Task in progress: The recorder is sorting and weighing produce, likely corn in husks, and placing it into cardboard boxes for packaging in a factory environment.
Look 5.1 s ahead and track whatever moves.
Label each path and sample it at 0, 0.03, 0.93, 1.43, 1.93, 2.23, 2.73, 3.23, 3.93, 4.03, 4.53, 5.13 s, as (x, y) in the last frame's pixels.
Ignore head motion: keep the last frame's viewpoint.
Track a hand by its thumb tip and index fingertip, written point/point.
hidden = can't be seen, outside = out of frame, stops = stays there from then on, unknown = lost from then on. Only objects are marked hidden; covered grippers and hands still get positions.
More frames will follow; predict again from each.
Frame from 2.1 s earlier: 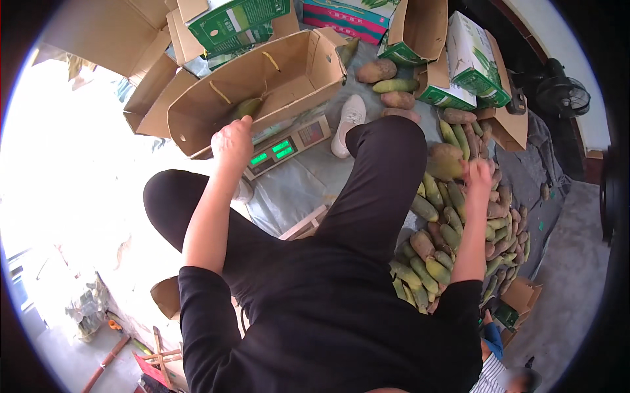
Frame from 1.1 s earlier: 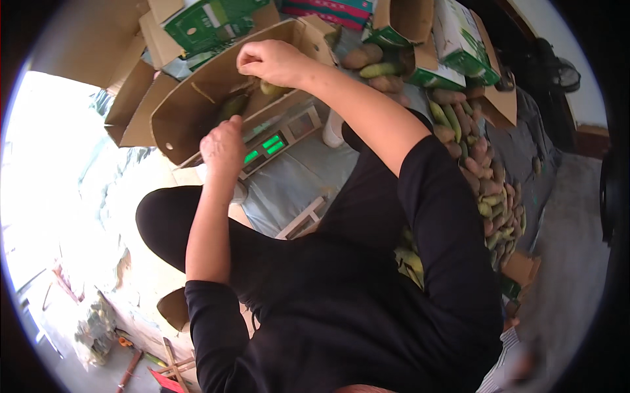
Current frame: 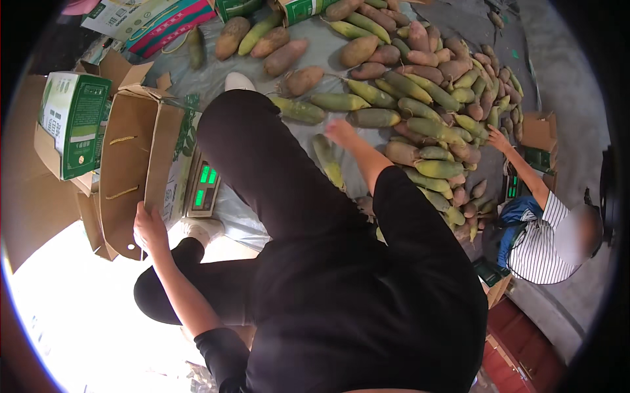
open cardboard box with yellow rope handles: (143, 167) (143, 167) (135, 167) (135, 173) (137, 170) (139, 169) (140, 167) (138, 168) (136, 174) (136, 175) (134, 180) (138, 173)
green radish: (328, 160) (328, 160) (302, 111) (267, 52) (147, 130) (159, 148) (159, 148) (159, 148) (159, 148) (159, 148) (159, 148) hidden
green radish: (298, 110) (298, 110) (298, 110) (298, 110) (298, 110) (298, 110) (283, 103) (292, 95) (307, 83) (302, 73) (124, 96) (156, 147)
left hand: (153, 209)/(146, 205) (153, 209)/(146, 205) (162, 209)/(157, 205) (165, 213)/(164, 210) (158, 211)/(159, 208) (158, 210)/(155, 206) (160, 214)/(157, 209) (165, 214)/(161, 211) (165, 214)/(163, 210) (165, 214)/(162, 209) (164, 211)/(161, 207) (160, 209)/(160, 209)
right hand: (325, 134)/(327, 131) (322, 135)/(324, 132) (330, 146)/(330, 133) (288, 53)/(296, 19) (138, 87)/(141, 68) (281, 77)/(282, 70) (295, 109)/(297, 98) (298, 119)/(296, 107) (300, 110)/(307, 89) (289, 91)/(295, 66) (105, 137)/(94, 117) (243, 71)/(244, 61)

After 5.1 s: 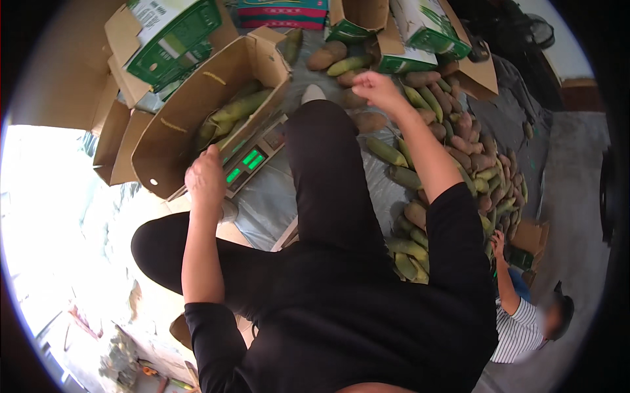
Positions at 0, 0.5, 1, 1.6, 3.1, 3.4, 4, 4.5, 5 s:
green radish: (386, 151) (387, 154) (381, 151) (386, 164) (208, 131) stops
green radish: hidden hidden hidden hidden hidden (455, 233) (455, 233) (455, 233) (437, 237)
left hand: (214, 160)/(214, 160) (215, 158)/(208, 152) (215, 159)/(209, 153) (219, 161)/(212, 157) (213, 157)/(206, 152) (219, 151)/(209, 142) (202, 150)/(195, 144) (204, 153)/(195, 145) (209, 155)/(202, 146)
right hand: (354, 91)/(355, 84) (389, 166)/(395, 159) (383, 153)/(382, 139) (370, 161)/(367, 154) (345, 88)/(346, 72) (401, 213)/(402, 210) (422, 237)/(425, 230) (430, 235)/(430, 230) (427, 228)/(429, 227)

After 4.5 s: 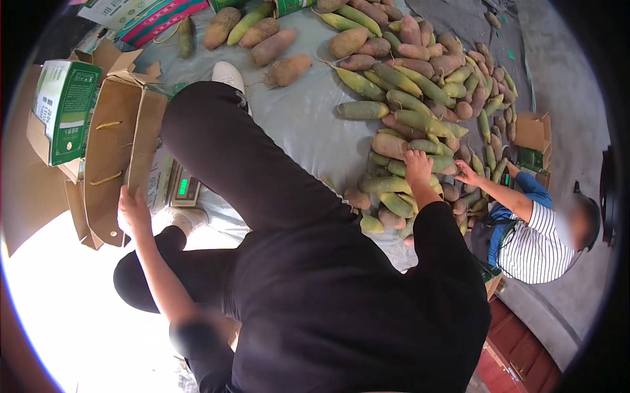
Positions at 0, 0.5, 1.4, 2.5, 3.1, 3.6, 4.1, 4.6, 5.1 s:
open cardboard box with yellow rope handles: (121, 157) (122, 155) (119, 158) (119, 158) (120, 155) (121, 160) (117, 162) (114, 170) (114, 170)
green radish: (408, 171) (404, 173) (143, 42) (121, 124) stops
reddish-brown radish: (356, 198) (356, 198) (356, 198) (356, 198) (352, 196) (354, 175) (238, 61) (100, 174) (121, 197)
left hand: (136, 190)/(128, 187) (140, 190)/(131, 186) (145, 189)/(139, 190) (137, 189)/(127, 185) (139, 188)/(129, 184) (141, 188)/(133, 185) (133, 190)/(124, 182) (95, 213)/(85, 209) (93, 214)/(88, 208)
right hand: (411, 162)/(410, 157) (406, 155)/(408, 154) outside (379, 161)/(381, 162) (353, 208)/(345, 194) (355, 183)/(356, 165) (272, 54)/(283, 22) (89, 156)/(78, 129) (140, 74)/(139, 67)

